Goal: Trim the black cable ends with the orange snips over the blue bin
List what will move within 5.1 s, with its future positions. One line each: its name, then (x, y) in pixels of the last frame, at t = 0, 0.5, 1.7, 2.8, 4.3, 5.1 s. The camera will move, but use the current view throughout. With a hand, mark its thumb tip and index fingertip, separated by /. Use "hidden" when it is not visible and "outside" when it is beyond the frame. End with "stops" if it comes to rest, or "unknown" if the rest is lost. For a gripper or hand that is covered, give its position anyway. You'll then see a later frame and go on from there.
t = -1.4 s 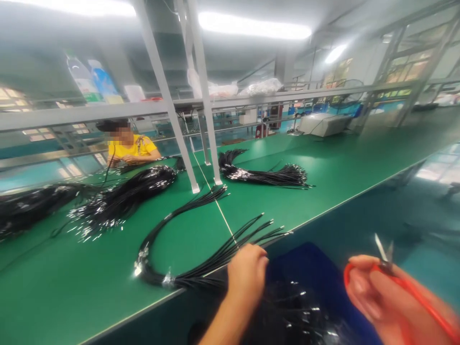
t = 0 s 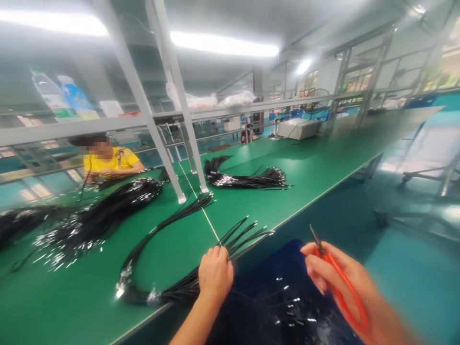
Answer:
orange-handled snips: (331, 265) (325, 292) (303, 292) (297, 283) hidden (279, 304)
black cable: (201, 272) (281, 280) (270, 279) (265, 273) (252, 266) (258, 267)
left hand: (224, 258)/(229, 260) (274, 277)/(278, 283) (271, 267)/(271, 281) (267, 279)/(270, 285) (254, 266)/(255, 269) (258, 270)/(260, 272)
right hand: (305, 252)/(306, 252) (295, 269)/(301, 264) (276, 273)/(281, 272) (274, 260)/(276, 259) unknown

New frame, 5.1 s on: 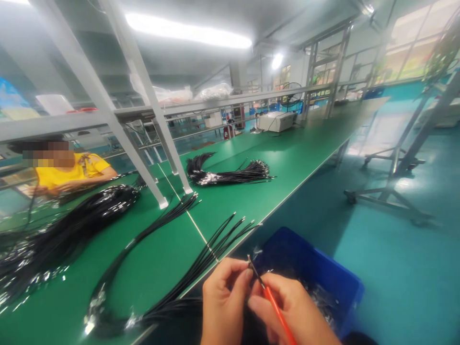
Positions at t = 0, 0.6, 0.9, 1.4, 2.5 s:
orange-handled snips: (272, 301) (275, 302) (276, 298) (292, 277) (291, 272)
black cable: (249, 266) (250, 268) (253, 266) (261, 267) (268, 275)
left hand: (249, 269)/(251, 270) (249, 269)/(253, 273) (251, 268)/(255, 272) (258, 272)/(261, 276) (262, 278)/(264, 290)
right hand: (250, 297)/(256, 306) (250, 300)/(257, 306) (252, 294)/(261, 307) (268, 265)/(274, 254) (270, 254)/(276, 251)

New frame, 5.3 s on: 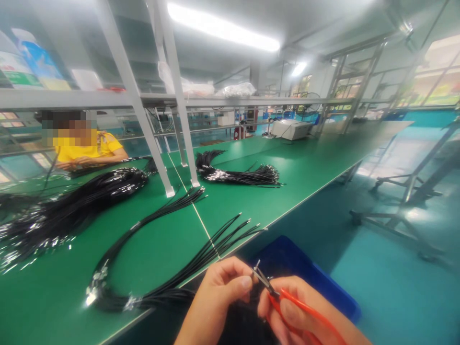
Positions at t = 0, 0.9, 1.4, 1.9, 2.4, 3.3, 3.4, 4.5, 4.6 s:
orange-handled snips: hidden (296, 293) (273, 289) (287, 308) (283, 303) (323, 280) (320, 281) (312, 295) (310, 294)
black cable: (254, 272) (252, 269) (263, 276) (252, 270) (255, 275) (210, 281) (182, 281) hidden hidden
left hand: (256, 277)/(251, 281) (254, 272)/(252, 277) (260, 280)/(264, 294) (252, 273)/(251, 279) (254, 277)/(254, 284) (244, 269)/(249, 269) (214, 255)/(218, 259) (273, 279)/(271, 287) (275, 280)/(271, 291)

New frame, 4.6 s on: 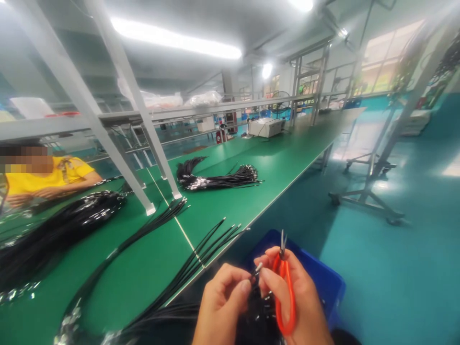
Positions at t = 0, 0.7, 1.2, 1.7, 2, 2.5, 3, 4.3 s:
orange-handled snips: (284, 283) (282, 280) (279, 280) (275, 285) (275, 284) (275, 282) (275, 280) (271, 280)
black cable: (254, 275) (251, 277) (251, 279) (247, 279) (250, 276) (245, 275) (249, 276) (240, 270)
left hand: (254, 276)/(253, 288) (251, 280)/(254, 290) (250, 278)/(253, 288) (245, 265)/(247, 280) (248, 266)/(245, 275) (246, 263)/(243, 277) (252, 279)/(252, 281) (238, 271)/(242, 263)
right hand: (259, 264)/(270, 255) (259, 262)/(265, 255) (257, 264)/(261, 257) (252, 271)/(256, 265) (252, 269)/(255, 262) (252, 269)/(255, 263) (252, 264)/(257, 259) (248, 266)/(254, 259)

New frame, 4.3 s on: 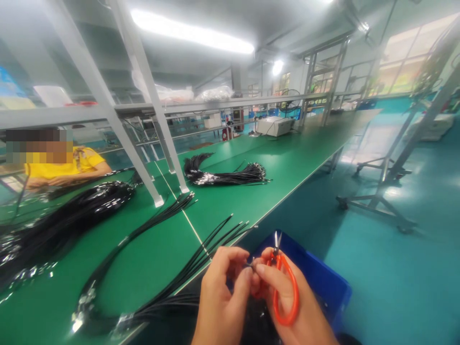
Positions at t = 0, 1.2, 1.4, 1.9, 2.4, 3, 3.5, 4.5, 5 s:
orange-handled snips: (282, 278) (274, 270) (279, 271) (277, 273) (281, 272) (279, 273) (280, 273) (265, 283) (265, 281)
black cable: (250, 266) (249, 262) (261, 268) (255, 265) (257, 265) (257, 265) (256, 267) (246, 264) (237, 262)
left hand: (248, 267)/(252, 260) (241, 256)/(244, 257) (264, 262)/(256, 262) (241, 254)/(244, 254) (258, 255)/(254, 264) (254, 256)/(250, 267) (243, 264)/(255, 260) (252, 270)/(249, 275) (240, 263)/(242, 276)
right hand: (258, 263)/(264, 257) (256, 261)/(259, 253) (259, 261)/(260, 256) (260, 262)/(261, 254) (260, 262)/(260, 255) (258, 260)/(262, 253) (259, 259)/(262, 254) (250, 265)/(253, 256) (263, 268)/(254, 265)

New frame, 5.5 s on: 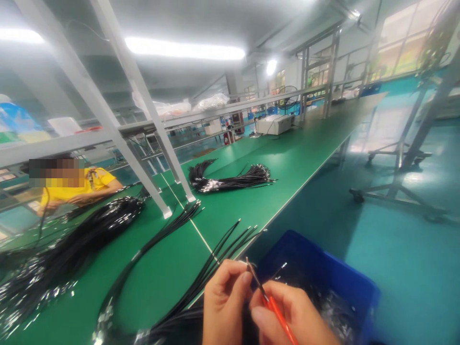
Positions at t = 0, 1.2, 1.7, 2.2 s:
orange-handled snips: hidden (280, 306) (282, 300) (302, 283)
black cable: (249, 268) (257, 273) (259, 269) (275, 279)
left hand: (249, 271)/(253, 275) (257, 273)/(260, 279) (257, 272)/(262, 277) (268, 277)/(270, 290)

